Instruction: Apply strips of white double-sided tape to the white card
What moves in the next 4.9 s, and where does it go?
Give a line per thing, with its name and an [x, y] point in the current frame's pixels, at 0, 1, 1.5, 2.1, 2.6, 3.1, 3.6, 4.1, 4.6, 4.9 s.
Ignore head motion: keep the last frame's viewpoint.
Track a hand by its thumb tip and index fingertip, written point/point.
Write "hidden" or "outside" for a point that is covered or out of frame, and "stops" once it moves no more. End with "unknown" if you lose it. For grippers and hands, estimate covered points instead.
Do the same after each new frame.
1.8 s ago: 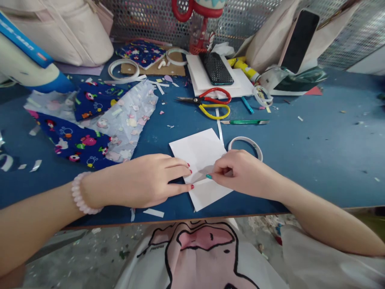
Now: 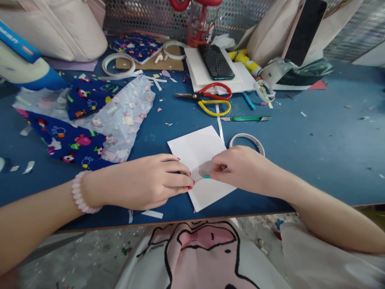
white double-sided tape roll: [247, 150] [247, 150] [247, 150] [248, 150] [246, 157] [255, 164] [262, 181] [267, 184] [266, 183] [264, 182]
left hand: [178, 192]/[190, 195] [177, 186]/[191, 191] [176, 190]/[190, 194] [174, 190]/[185, 186] [187, 191]/[194, 190] [187, 185]/[200, 182] stops
right hand: [211, 170]/[222, 178] [213, 172]/[222, 177] [228, 155]/[219, 157] [243, 166]/[241, 158] [226, 166]/[231, 169] [227, 160]/[235, 166] [234, 163]/[236, 167] [230, 165]/[239, 172] [231, 163]/[238, 169] [230, 160]/[236, 166]

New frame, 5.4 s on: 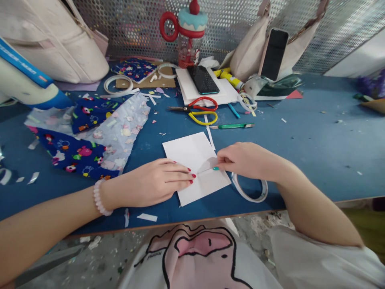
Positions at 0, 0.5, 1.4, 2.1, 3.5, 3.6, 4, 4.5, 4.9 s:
white double-sided tape roll: [250, 182] [250, 182] [255, 174] stops
left hand: [177, 188]/[192, 186] [196, 181]/[204, 178] [195, 177]/[206, 155] [195, 178]/[210, 162] [195, 177]/[210, 165] stops
right hand: [218, 164]/[225, 169] [219, 169]/[226, 171] [230, 159]/[222, 161] [222, 163]/[234, 169] [221, 159]/[226, 165] [221, 159]/[226, 165] [221, 159]/[225, 166] [220, 159]/[223, 164] [221, 158]/[227, 165]

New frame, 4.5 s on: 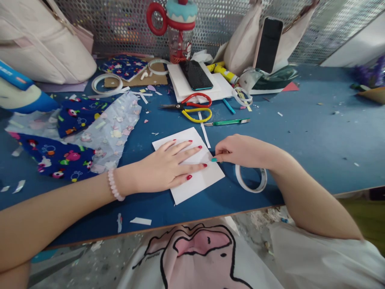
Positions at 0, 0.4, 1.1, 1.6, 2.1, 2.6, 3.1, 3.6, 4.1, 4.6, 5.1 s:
white card: [186, 163] [186, 163] [186, 163] [190, 165] [175, 162] [176, 116] [160, 126] [166, 137] [164, 137] [163, 142] [164, 142]
white double-sided tape roll: [251, 174] [250, 174] [249, 171] [249, 172] [241, 172] [239, 171] [222, 167] [246, 193] [235, 181] [227, 181] [227, 181]
left hand: [189, 177]/[205, 167] [189, 176]/[204, 166] [187, 177]/[201, 164] [172, 202]/[194, 173] [151, 202]/[174, 157] [145, 114]/[139, 101] [144, 107]/[143, 115] [149, 119]/[147, 127] [144, 120]/[142, 126] [144, 119]/[150, 115] [172, 155]/[175, 130]
right hand: [215, 157]/[219, 162] [216, 157]/[222, 163] [212, 156]/[221, 154] [207, 153]/[212, 157] [200, 174]/[201, 163] [220, 139]/[219, 148] [199, 165]/[204, 163] [216, 172]/[218, 182] [216, 160]/[207, 161] [221, 127]/[215, 128] [221, 120]/[216, 124]

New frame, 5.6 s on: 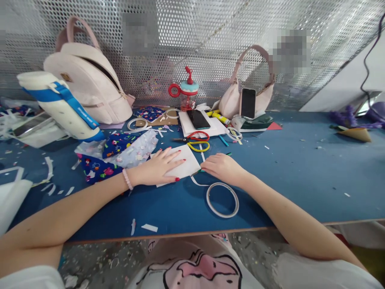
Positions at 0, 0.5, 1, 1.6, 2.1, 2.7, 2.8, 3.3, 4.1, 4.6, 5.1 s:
white card: [174, 164] [175, 164] [175, 164] [175, 164] [175, 163] [175, 164] [176, 164] [175, 164] [175, 164] [172, 159] [165, 139]
green craft knife: [212, 164] [216, 164] [217, 164] [217, 164] [218, 163] [219, 164] [219, 162] [222, 155] [223, 164] stops
left hand: [178, 179]/[185, 160] [178, 178]/[186, 160] [178, 179]/[191, 171] [179, 179]/[193, 175] [178, 179]/[192, 175] [179, 179]/[191, 175] [179, 178]/[191, 175] [180, 180]/[187, 158] [178, 178]/[183, 153] [178, 173]/[180, 149] [152, 140]/[172, 136]
right hand: [202, 168]/[203, 170] [205, 169]/[207, 171] [207, 168]/[204, 170] [207, 170]/[202, 171] [209, 170]/[204, 170] [210, 170]/[205, 171] [210, 169]/[206, 171] [222, 153]/[215, 151] [205, 177]/[195, 179] [204, 180]/[195, 183] [203, 177]/[195, 177]

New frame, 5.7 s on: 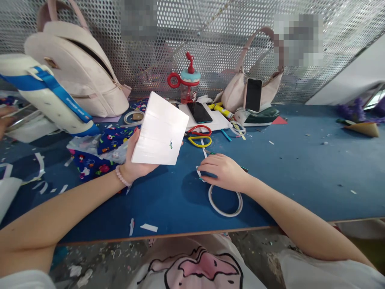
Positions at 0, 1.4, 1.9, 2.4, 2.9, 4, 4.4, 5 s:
white card: [160, 132] [170, 141] [171, 142] [175, 150] [179, 159] [182, 148] [179, 144] [178, 143]
left hand: [139, 124]/[168, 123] [149, 135]/[174, 135] [148, 132]/[176, 132] [156, 131]/[187, 140] [163, 136]/[191, 150] [188, 188]/[190, 146] [186, 167]/[192, 152] [178, 157]/[179, 148]
right hand: [201, 176]/[198, 173] [198, 178]/[183, 164] [197, 180]/[181, 172] [205, 167]/[193, 151] [214, 154]/[201, 148] [199, 180]/[187, 169] [198, 184]/[192, 178] [204, 190]/[205, 195]

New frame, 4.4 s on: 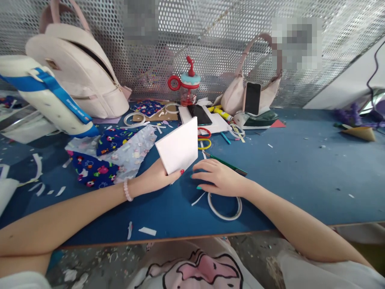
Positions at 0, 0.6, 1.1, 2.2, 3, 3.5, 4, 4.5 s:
white card: [179, 147] [178, 146] [179, 149] [191, 165] [191, 168] [191, 169] [190, 170] [195, 178]
white double-sided tape roll: [224, 203] [226, 205] [226, 200] [220, 186] [219, 190] [219, 192] [220, 192] [223, 182]
left hand: [186, 170]/[192, 155] [178, 160]/[179, 150] [176, 158]/[175, 145] [179, 166]/[181, 150] [179, 165]/[186, 164] [180, 181]/[191, 176] [179, 169]/[187, 160] [179, 169]/[183, 157]
right hand: [198, 187]/[192, 181] [203, 193]/[205, 199] [202, 179]/[199, 184] [206, 167]/[209, 174] [202, 170]/[205, 178] [200, 172]/[205, 181] [200, 172]/[205, 180] [208, 161]/[213, 169]

